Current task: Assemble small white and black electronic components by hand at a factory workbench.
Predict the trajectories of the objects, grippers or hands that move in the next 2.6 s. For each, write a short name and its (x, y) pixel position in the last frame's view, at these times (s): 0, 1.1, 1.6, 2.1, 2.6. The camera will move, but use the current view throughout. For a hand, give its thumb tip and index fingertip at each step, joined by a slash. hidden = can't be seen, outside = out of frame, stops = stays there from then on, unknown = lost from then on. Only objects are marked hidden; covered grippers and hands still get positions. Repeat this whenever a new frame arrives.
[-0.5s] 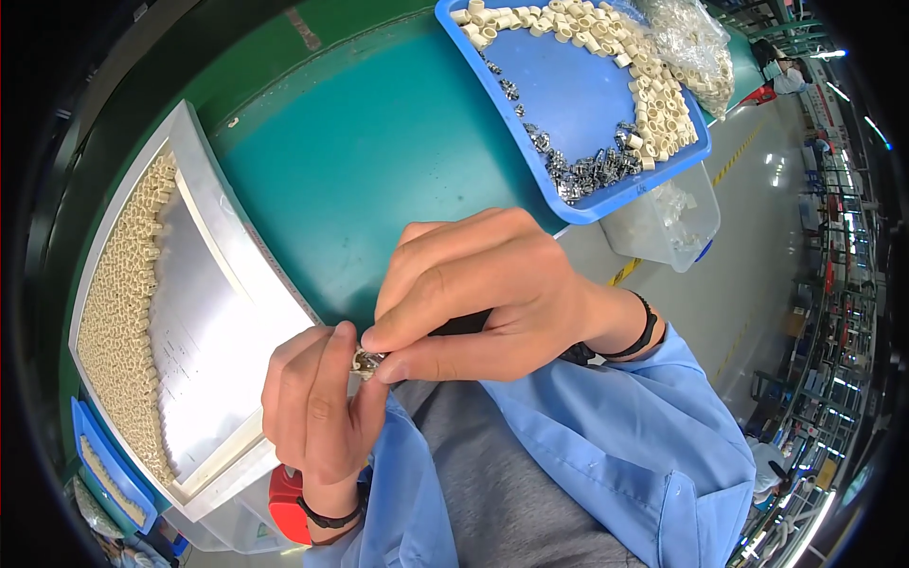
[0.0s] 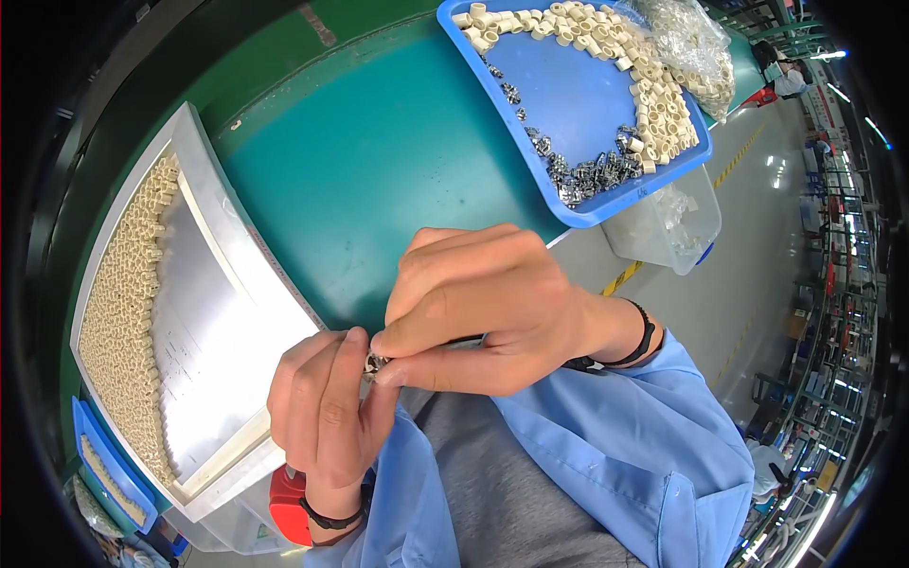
small white component with metal insert: (375, 365) (335, 321) (369, 326) (388, 328) (387, 354)
white cylindrical plastic cap: (635, 145) (637, 143) (602, 153) (388, 325) (370, 352)
left hand: (393, 346)/(357, 325) (336, 325)/(324, 280) (365, 324)/(356, 288) (388, 325)/(375, 297) (402, 341)/(387, 314)
right hand: (394, 369)/(387, 350) (636, 149)/(634, 133) (594, 152)/(584, 152) (425, 313)/(409, 296) (424, 348)/(413, 343)

